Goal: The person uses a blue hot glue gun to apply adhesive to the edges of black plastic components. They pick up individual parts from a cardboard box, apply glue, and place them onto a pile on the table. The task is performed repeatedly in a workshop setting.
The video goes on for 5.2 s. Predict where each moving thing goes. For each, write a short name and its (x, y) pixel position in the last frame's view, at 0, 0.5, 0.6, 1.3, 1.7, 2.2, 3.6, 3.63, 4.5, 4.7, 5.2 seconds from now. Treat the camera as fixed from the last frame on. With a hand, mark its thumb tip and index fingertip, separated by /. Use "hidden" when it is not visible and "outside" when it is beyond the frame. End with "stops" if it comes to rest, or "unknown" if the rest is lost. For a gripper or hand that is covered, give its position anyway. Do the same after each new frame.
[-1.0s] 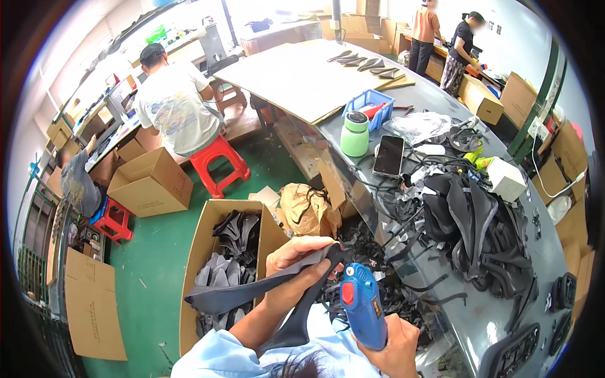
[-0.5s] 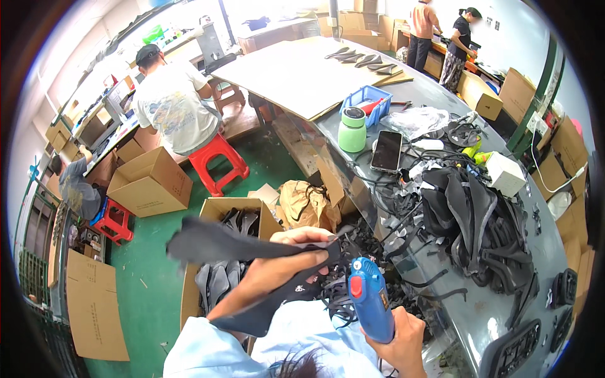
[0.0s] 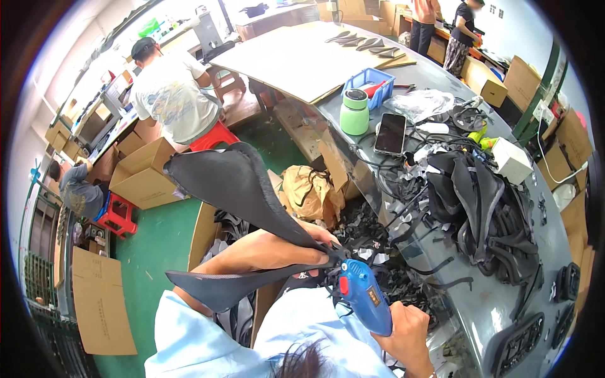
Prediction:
blue handheld power tool: (366, 298) (356, 298) (354, 297) (364, 287) (362, 288) (362, 285) (444, 242) (441, 243) (376, 287) (375, 287) (371, 291)
black V-shaped component: (269, 217) (281, 226) (286, 224) (306, 235) (310, 244) (312, 245) (339, 281) (341, 277) (272, 255) (269, 240) (278, 211)
left hand: (326, 261)/(336, 250) (336, 265)/(349, 249) (341, 266)/(355, 248) (314, 226)/(304, 202) (324, 243)/(313, 218) (330, 248)/(332, 221) (357, 306)/(377, 257) (354, 296)/(377, 252) (298, 259)/(315, 235) (294, 246)/(314, 226) (320, 246)/(328, 227)
right hand: (373, 326)/(391, 320) (362, 328)/(382, 320) (358, 327)/(379, 319) (360, 320)/(380, 313) (353, 323)/(376, 313) (362, 312)/(379, 310) (396, 276)/(417, 262) (395, 276)/(418, 260) (368, 316)/(390, 311) (373, 315)/(393, 312) (374, 316)/(391, 313)

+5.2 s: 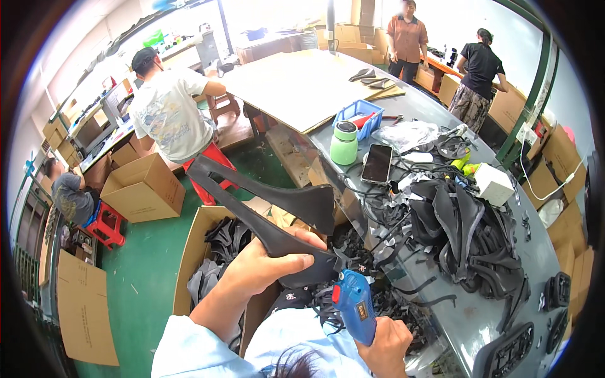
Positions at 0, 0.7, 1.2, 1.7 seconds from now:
blue handheld power tool: (356, 307) (356, 303) (354, 305) (392, 312)
black V-shaped component: (274, 232) (205, 287) (217, 288) (217, 288)
left hand: (310, 263)/(317, 247) (216, 278)/(218, 280) (295, 260)/(297, 260) (452, 229)/(445, 234)
right hand: (359, 330)/(376, 327) (353, 331)/(370, 322) (349, 332)/(371, 325) (374, 332)/(394, 332)

